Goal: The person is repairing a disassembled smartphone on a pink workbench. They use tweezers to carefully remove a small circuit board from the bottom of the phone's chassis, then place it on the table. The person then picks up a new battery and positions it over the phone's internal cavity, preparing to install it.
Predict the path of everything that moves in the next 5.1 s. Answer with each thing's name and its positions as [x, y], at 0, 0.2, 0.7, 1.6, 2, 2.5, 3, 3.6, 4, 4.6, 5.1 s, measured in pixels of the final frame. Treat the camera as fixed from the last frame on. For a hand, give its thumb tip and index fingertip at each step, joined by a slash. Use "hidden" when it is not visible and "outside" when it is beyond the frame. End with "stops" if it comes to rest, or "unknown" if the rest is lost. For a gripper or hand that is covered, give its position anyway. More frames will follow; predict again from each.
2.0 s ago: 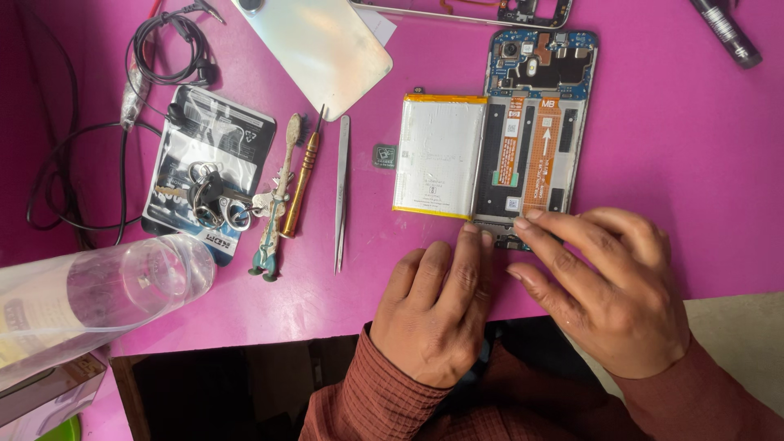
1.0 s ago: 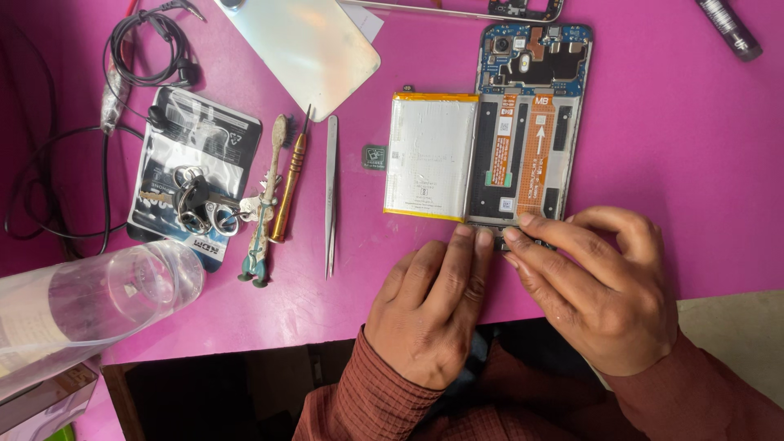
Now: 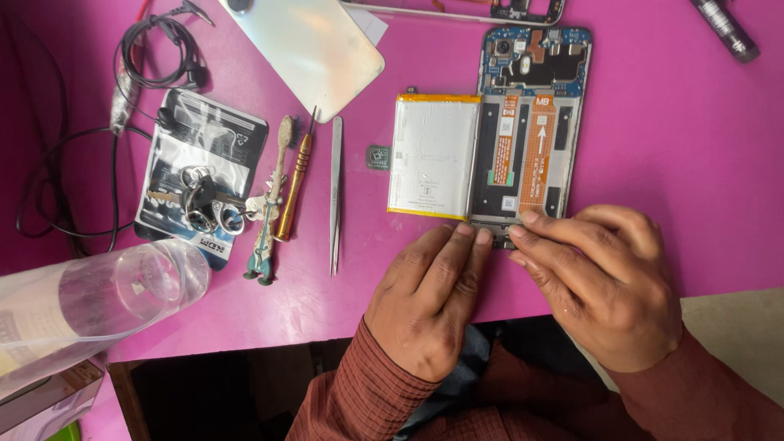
left hand: [464, 290]/[482, 226] [466, 282]/[479, 223] [465, 280]/[481, 229] [473, 274]/[491, 226] [473, 286]/[496, 224] [467, 295]/[481, 237] [459, 297]/[475, 232] [458, 286]/[471, 227] [464, 257]/[469, 226] [466, 250]/[472, 230] [463, 260]/[475, 219]
right hand: [522, 255]/[518, 231] [522, 259]/[514, 228] [518, 256]/[528, 223] [524, 260]/[512, 233] [520, 261]/[519, 235] [522, 268]/[522, 238] [529, 265]/[526, 230] [535, 257]/[512, 232] [536, 260]/[512, 234] [528, 280]/[525, 251] [520, 262]/[512, 238]

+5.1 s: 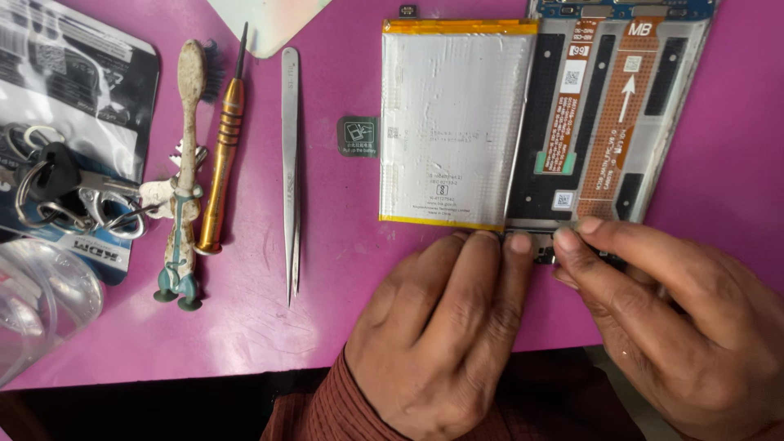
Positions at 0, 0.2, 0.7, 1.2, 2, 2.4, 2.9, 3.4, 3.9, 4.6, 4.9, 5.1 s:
open smartphone chassis with attached battery: [605, 96] [605, 96] [605, 96] [605, 96] [641, 38] [635, 126] [667, 199] [640, 180] [613, 181] [555, 170] [558, 180] [561, 187]
small black speaker module: hidden hidden hidden hidden hidden hidden hidden hidden hidden hidden [304, 350] [303, 334]
left hand: [499, 287]/[526, 230] [500, 297]/[531, 218] [488, 273]/[524, 229] [503, 266]/[522, 235] [527, 260]/[535, 233] [531, 381]/[627, 422] unknown
right hand: [561, 275]/[558, 246] [597, 267]/[573, 226] [606, 280]/[583, 237] [641, 258]/[627, 226] [653, 242]/[651, 209] [635, 280]/[660, 269] [681, 390]/[781, 350] [661, 357]/[725, 306] [640, 338]/[706, 305] [563, 328]/[611, 336] [559, 335]/[591, 347] [561, 338]/[585, 356]

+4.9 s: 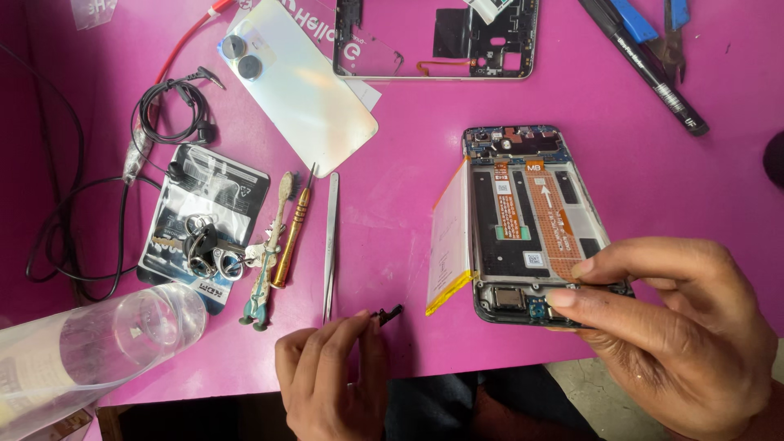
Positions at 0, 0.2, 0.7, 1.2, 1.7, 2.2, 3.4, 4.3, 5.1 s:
open smartphone chassis with attached battery: [534, 218] [538, 223] [552, 228] [514, 243] [500, 272] stops
small black speaker module: [385, 316] [382, 309] [385, 373] stops
silver tweezers: [331, 245] [331, 245] [339, 252] [349, 298] [376, 436] outside [399, 402] [400, 396] [409, 402]
left hand: [371, 318]/[359, 313] [366, 311]/[355, 300] [337, 282]/[325, 255] [338, 367]/[352, 331] outside outside [445, 424]/[436, 401] [447, 417]/[432, 396] [451, 414]/[442, 401]
right hand: [559, 314]/[570, 291] [562, 320]/[568, 298] [574, 307]/[584, 311] [540, 354]/[522, 342] [533, 389]/[515, 343] [524, 396]/[510, 348] [514, 402]/[507, 370] [517, 409]/[512, 375] [518, 400]/[510, 371]

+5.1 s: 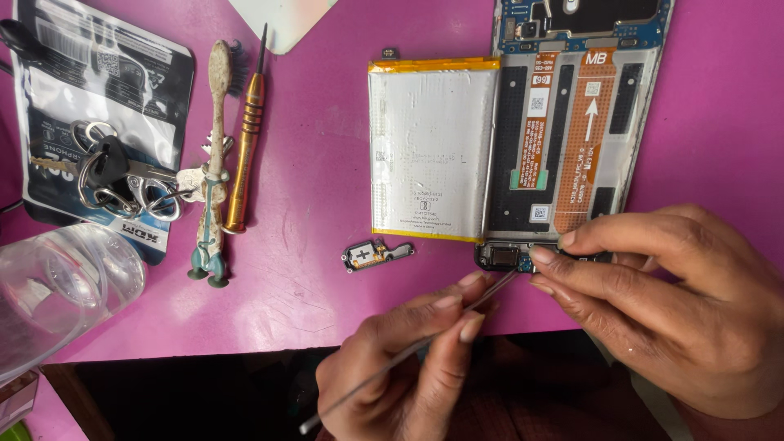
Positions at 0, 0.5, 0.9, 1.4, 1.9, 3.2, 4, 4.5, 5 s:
silver tweezers: [410, 350] [398, 311] [403, 311] [404, 322] [425, 381] [525, 367] [486, 399] [454, 385] [441, 378]
left hand: [463, 320]/[453, 305] [443, 302]/[439, 279] [451, 303]/[441, 282] [455, 310]/[447, 286] [479, 340]/[469, 325] [556, 336]/[548, 337] [549, 336]/[539, 321] [508, 331]/[508, 318] [493, 329]/[493, 313]
right hand: [548, 291]/[548, 261] [543, 284]/[555, 254] [551, 281]/[561, 255] [543, 277]/[565, 235] [548, 278]/[558, 255] [543, 292]/[557, 254] [549, 284]/[563, 253] [548, 282]/[556, 255] [545, 284]/[557, 257]

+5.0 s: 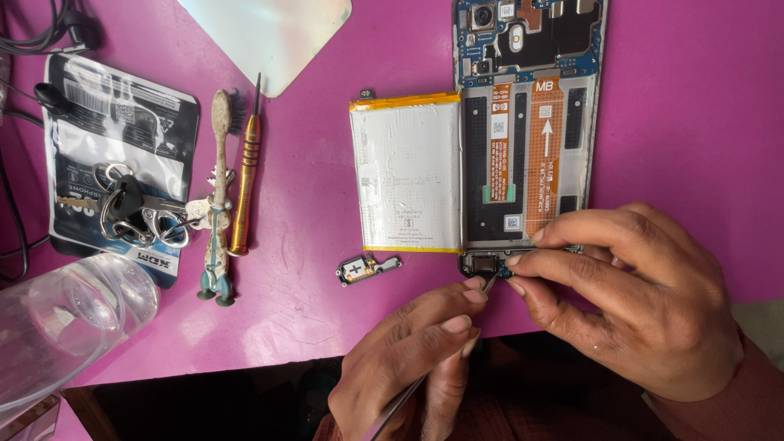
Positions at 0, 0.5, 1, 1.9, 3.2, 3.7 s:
silver tweezers: [419, 377] [422, 376] [427, 377] [432, 372] [469, 384] [371, 351]
left hand: [466, 331]/[462, 317] [470, 332]/[464, 320] [478, 338]/[464, 327] [486, 320]/[470, 310] [518, 311]/[491, 312] [405, 339]/[378, 319]

